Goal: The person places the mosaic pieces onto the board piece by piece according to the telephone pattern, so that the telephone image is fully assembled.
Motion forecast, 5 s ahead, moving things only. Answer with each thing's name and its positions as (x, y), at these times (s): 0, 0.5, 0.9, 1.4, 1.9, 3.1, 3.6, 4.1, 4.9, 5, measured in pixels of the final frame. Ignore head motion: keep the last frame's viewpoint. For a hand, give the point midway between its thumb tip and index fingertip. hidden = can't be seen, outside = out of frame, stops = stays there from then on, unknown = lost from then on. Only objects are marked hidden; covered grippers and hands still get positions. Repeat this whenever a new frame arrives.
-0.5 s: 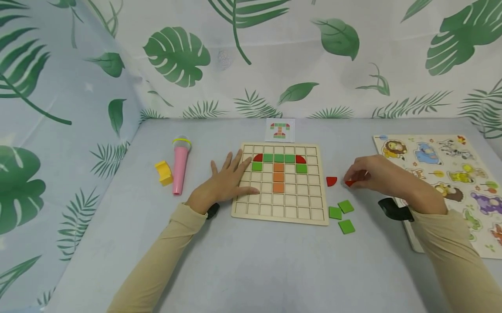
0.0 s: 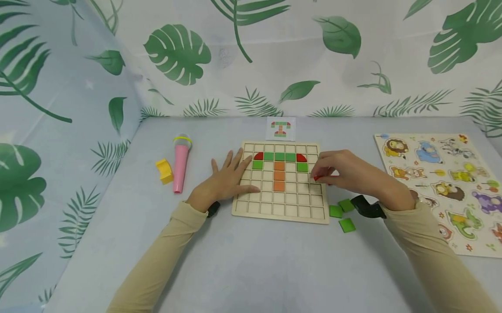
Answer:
red quarter-circle tile: (316, 178) (294, 182) (290, 186) stops
red quarter-circle tile: (332, 180) (332, 180) (332, 180) (332, 180) (332, 180) (332, 180) (332, 180) (333, 180) (324, 181) (318, 179)
right hand: (322, 183) (300, 185) (297, 185) (296, 186) (296, 187) (308, 180) (334, 181) (335, 182) (329, 185) (323, 184)

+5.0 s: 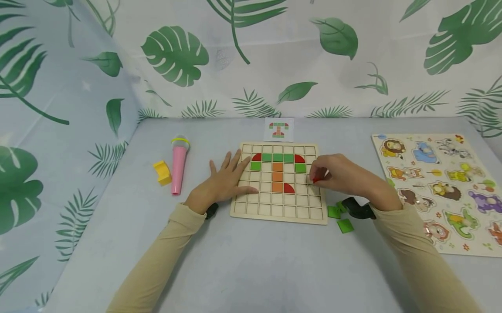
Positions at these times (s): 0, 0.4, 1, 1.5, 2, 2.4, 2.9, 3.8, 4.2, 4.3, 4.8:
red quarter-circle tile: (316, 180) (288, 179) (265, 185) stops
green square tile: (342, 206) hidden hidden hidden hidden hidden hidden (344, 205) (345, 203) (344, 201) (295, 177)
right hand: (321, 185) (294, 183) (273, 185) (273, 186) (272, 187) (272, 189) (299, 184) (349, 209) (349, 206) (350, 205) (304, 179)

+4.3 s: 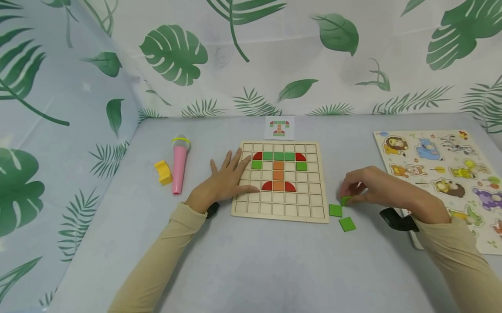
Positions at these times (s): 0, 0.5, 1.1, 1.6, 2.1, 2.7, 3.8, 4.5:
green square tile: (345, 200) (296, 176) (268, 184) (267, 196) stops
right hand: (351, 203) (304, 178) (276, 183) (272, 194) (271, 196) (272, 196) (302, 193) (339, 213)

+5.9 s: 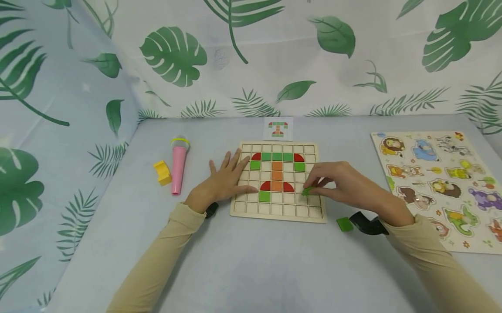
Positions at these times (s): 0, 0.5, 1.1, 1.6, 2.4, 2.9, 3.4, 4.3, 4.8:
green square tile: (307, 191) (279, 194) stops
green square tile: (345, 224) (345, 224) (345, 224) (345, 224) (345, 224) (345, 224) (345, 224) (345, 223) (331, 222)
right hand: (315, 193) (285, 194) (283, 197) (282, 198) (284, 198) (297, 203) (344, 227) (351, 227) (339, 220)

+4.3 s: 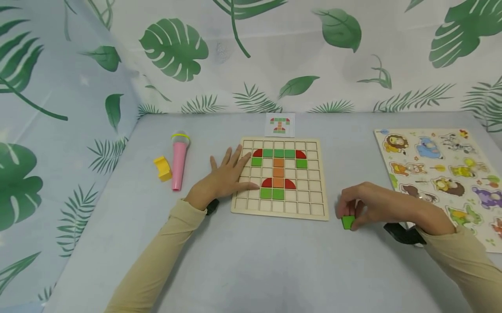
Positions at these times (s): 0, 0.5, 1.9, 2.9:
green square tile: (348, 222) (334, 220) (291, 193) (291, 196)
right hand: (353, 225) (341, 218) (297, 191) (296, 194)

